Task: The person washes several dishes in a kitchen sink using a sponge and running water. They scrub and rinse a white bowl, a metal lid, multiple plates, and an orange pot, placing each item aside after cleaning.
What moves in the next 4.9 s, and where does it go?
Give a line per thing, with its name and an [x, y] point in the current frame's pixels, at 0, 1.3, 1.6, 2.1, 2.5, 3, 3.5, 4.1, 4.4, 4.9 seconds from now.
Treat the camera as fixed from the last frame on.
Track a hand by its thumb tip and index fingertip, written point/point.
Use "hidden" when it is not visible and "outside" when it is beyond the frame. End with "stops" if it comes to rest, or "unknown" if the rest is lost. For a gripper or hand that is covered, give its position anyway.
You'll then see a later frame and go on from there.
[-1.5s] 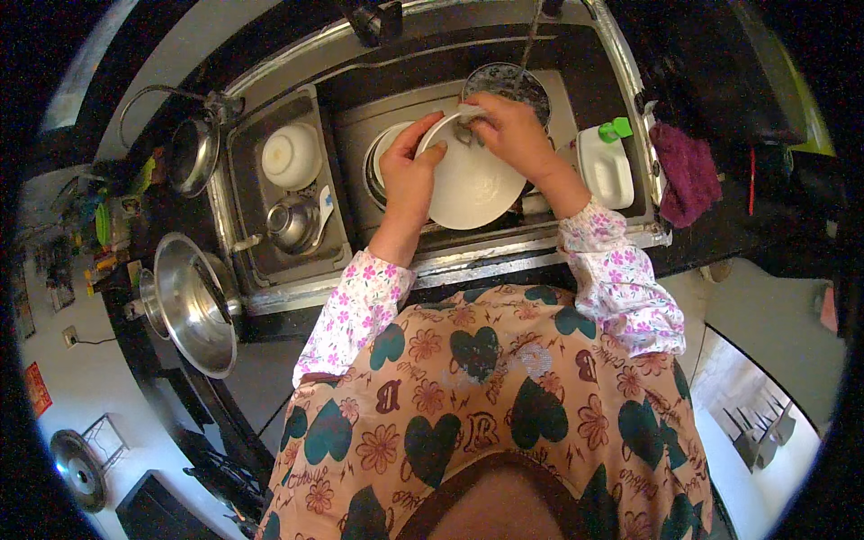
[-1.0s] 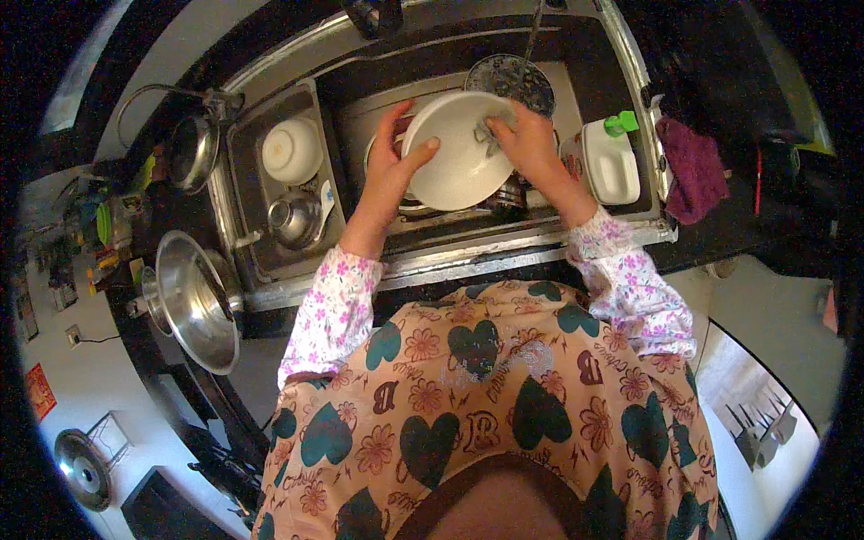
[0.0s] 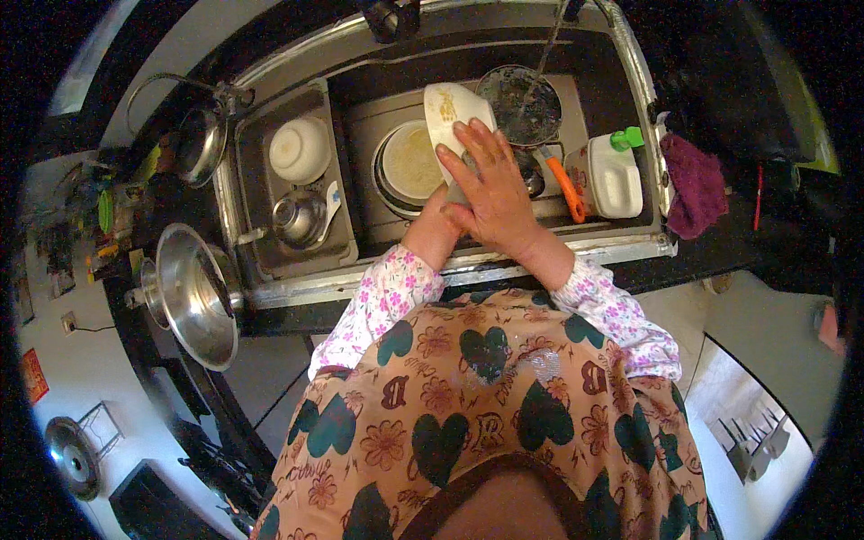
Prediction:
white ceramic bowl: [456, 124] [491, 178] [485, 178] [538, 174] [700, 182] [727, 199] [719, 191] stops
white ceramic bowl: [414, 161] [414, 161] [414, 161] [414, 161] [425, 159] [425, 159] [387, 145] [468, 113] [465, 162] [456, 122]
gray-green dishcloth: [458, 193] hidden hidden hidden hidden hidden [597, 161] [471, 176] [474, 121] [471, 202]
left hand: [460, 165]/[474, 154] [460, 189]/[448, 174] [461, 182]/[451, 169] [497, 161]/[483, 149] [403, 162]/[384, 148] [391, 162]/[387, 154] [372, 149]/[367, 118] [458, 137]/[420, 101] [455, 159]/[445, 115] [431, 132]/[401, 107]
right hand: [451, 197]/[444, 147] [495, 124]/[493, 125] [535, 131]/[503, 144] [573, 181]/[577, 173] [706, 210]/[704, 207] [733, 232]/[736, 252] [585, 160]/[594, 137] [470, 146]/[470, 139] [479, 126]/[473, 106] [460, 168]/[448, 177]

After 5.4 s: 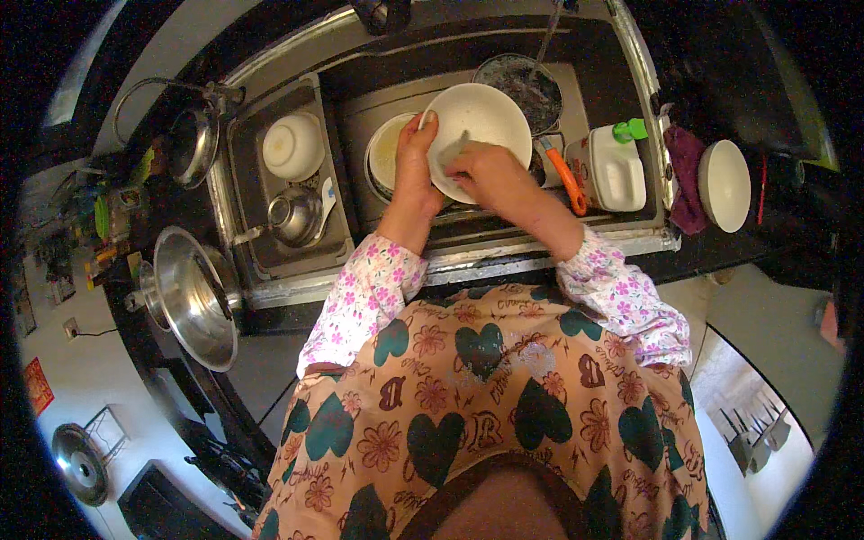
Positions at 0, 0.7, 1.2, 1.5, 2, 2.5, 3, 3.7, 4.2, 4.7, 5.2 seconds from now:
white ceramic bowl: [478, 139] [489, 156] [465, 166] [486, 133] [438, 116] [460, 154] [453, 150] [493, 150] [730, 176] [735, 189] [729, 188]
white ceramic bowl: [391, 153] [391, 153] [391, 153] [391, 153] [391, 153] [391, 153] [391, 153] [391, 153] [408, 156] [413, 151] [389, 149]
gray-green dishcloth: [455, 153] [504, 117] [502, 141] [501, 154] [458, 181] hidden hidden hidden hidden hidden hidden
left hand: [431, 118]/[438, 115] [446, 123]/[453, 118] [459, 151]/[438, 111] [465, 123]/[436, 105] [440, 138]/[455, 130] [453, 151]/[489, 161] [453, 160]/[477, 171] [449, 155]/[434, 134] [394, 158]/[376, 136] [391, 172]/[366, 156] [409, 152]/[413, 133]
right hand: [463, 183]/[456, 171] [502, 116]/[510, 98] [486, 128]/[494, 115] [503, 135]/[511, 136] [465, 187]/[447, 162] [509, 111]/[481, 113] [501, 148]/[492, 136] [526, 160]/[530, 151] [729, 210]/[731, 202] [746, 222]/[748, 225] [666, 158]/[676, 144]

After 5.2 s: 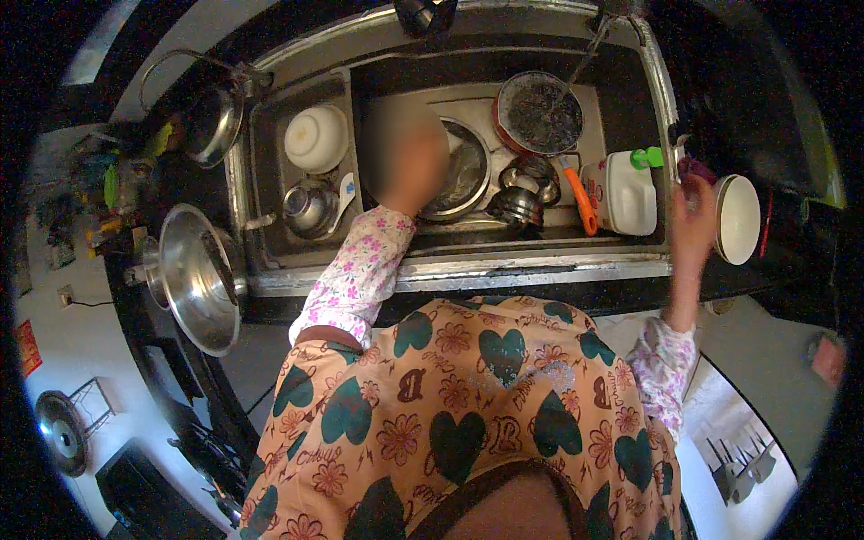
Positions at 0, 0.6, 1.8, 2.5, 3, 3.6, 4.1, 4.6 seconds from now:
white ceramic bowl: [416, 151] [455, 133] [562, 108] [519, 129] [489, 149] [444, 101] [455, 135] [456, 124]
gray-green dishcloth: hidden hidden [645, 95] [602, 106] [583, 108] [523, 148] [519, 149] [515, 149]
left hand: [432, 157]/[438, 138] [438, 147]/[452, 119] [523, 135]/[527, 48] [519, 154]/[467, 75] [515, 162]/[454, 63] [443, 125]/[454, 115] [444, 141]/[500, 133] [475, 149]/[500, 160]
right hand: [678, 187]/[690, 175] [471, 122]/[465, 91] [604, 92]/[617, 68] [568, 104]/[574, 84] [566, 86]/[566, 51] [498, 167]/[513, 104] [525, 80]/[491, 73] [506, 152]/[504, 85]

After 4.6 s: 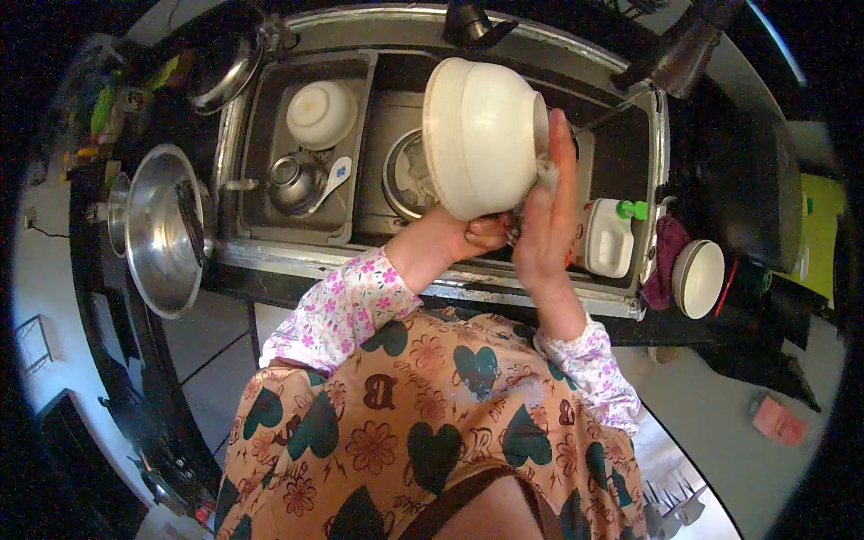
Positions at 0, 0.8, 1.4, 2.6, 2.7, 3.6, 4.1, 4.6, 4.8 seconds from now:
white ceramic bowl: [482, 138] [495, 148] [503, 160] [719, 286] [717, 290] [707, 280] stops
stainless steel basin: [412, 174] [412, 174] [412, 174] [412, 174] [453, 176] [452, 166] [538, 97] [612, 159] [659, 225]
gray-green dishcloth: [545, 177] [568, 196] [531, 155] hidden hidden hidden hidden [605, 152] [530, 153]
left hand: [488, 165]/[511, 181] [447, 137]/[439, 119] [458, 189]/[463, 119] [408, 169]/[395, 141] [401, 172]/[390, 150] [396, 166]/[391, 154] [420, 165]/[425, 166] [471, 113]/[460, 62] [499, 130]/[497, 88]
right hand: [539, 178]/[548, 117] [589, 183]/[570, 160] [536, 152]/[545, 127] [716, 317]/[724, 313] [711, 315]/[715, 312] [537, 222]/[535, 218] [516, 222]/[517, 224] [569, 171]/[565, 151] [551, 168]/[552, 147]

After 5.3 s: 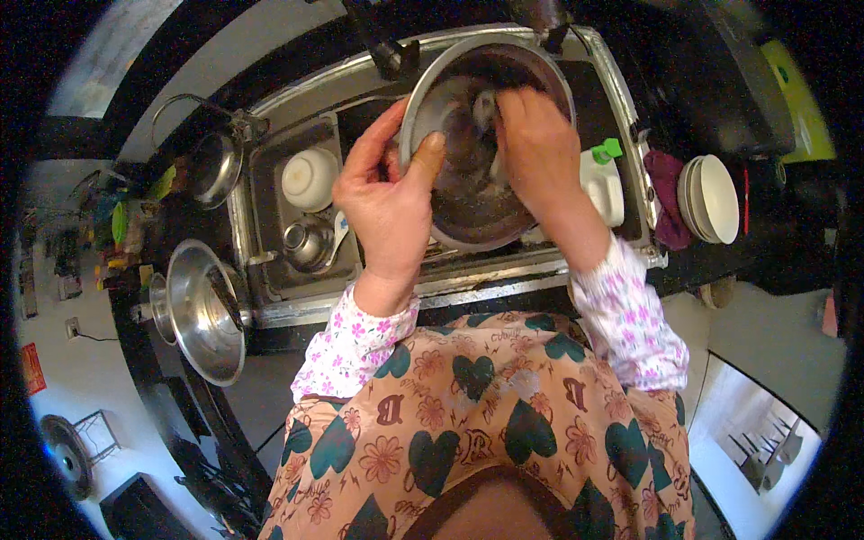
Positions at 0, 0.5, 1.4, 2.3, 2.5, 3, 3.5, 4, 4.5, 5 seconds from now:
stainless steel basin: [486, 143] [489, 170] [488, 149] [461, 117] [422, 134] [460, 154] [430, 140] [484, 107] [400, 153] [416, 144]
gray-green dishcloth: [487, 119] [475, 58] hidden [456, 218] [513, 190] [469, 104] [452, 155] [447, 184] [409, 138] [411, 221]
left hand: [438, 140]/[411, 104] [436, 162]/[429, 113] [428, 168]/[398, 194] [405, 149]/[380, 182] [380, 150]/[363, 179] [408, 152]/[387, 177] [369, 149]/[349, 169] [452, 182]/[473, 176] [435, 170]/[458, 162] [453, 176]/[470, 168]
right hand: [491, 133]/[495, 114] [513, 97]/[521, 59] [547, 104]/[556, 90] [468, 186]/[463, 181] [495, 175]/[504, 164] [466, 140]/[462, 127] [488, 166]/[475, 151] [445, 186]/[438, 168] [418, 177]/[422, 138] [411, 233]/[390, 175]

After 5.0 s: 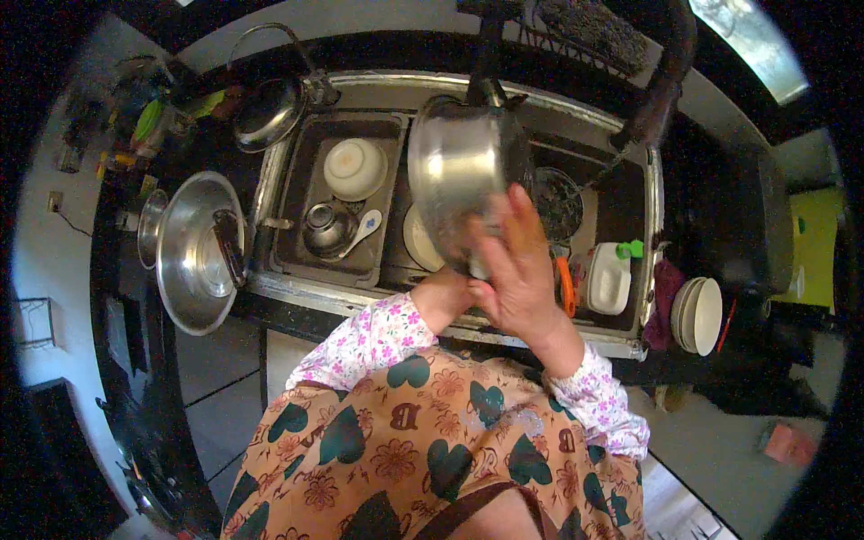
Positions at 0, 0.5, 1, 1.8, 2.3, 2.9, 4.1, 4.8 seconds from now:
stainless steel basin: [468, 182] [497, 238] [441, 204] [450, 213] [492, 223] [616, 282] [716, 340] [716, 340]
dark-rimmed white plate: [425, 239] [425, 239] [425, 239] [425, 239] [425, 239] [425, 239] [443, 233] [452, 231]
gray-green dishcloth: [481, 259] [503, 213] [522, 170] hidden hidden hidden [679, 397] [589, 315]
left hand: [496, 225]/[511, 222] [496, 237]/[503, 227] [502, 248]/[513, 243] [502, 229]/[504, 213] [477, 199]/[463, 180] [466, 217]/[462, 203] [394, 232]/[388, 225] [413, 212]/[408, 197]
right hand: [473, 270]/[480, 213] [553, 173]/[515, 164] [516, 210]/[519, 154] [525, 222]/[489, 213] [560, 235]/[511, 225] [646, 322]/[634, 321] [696, 378]/[684, 380] [600, 285]/[595, 288]

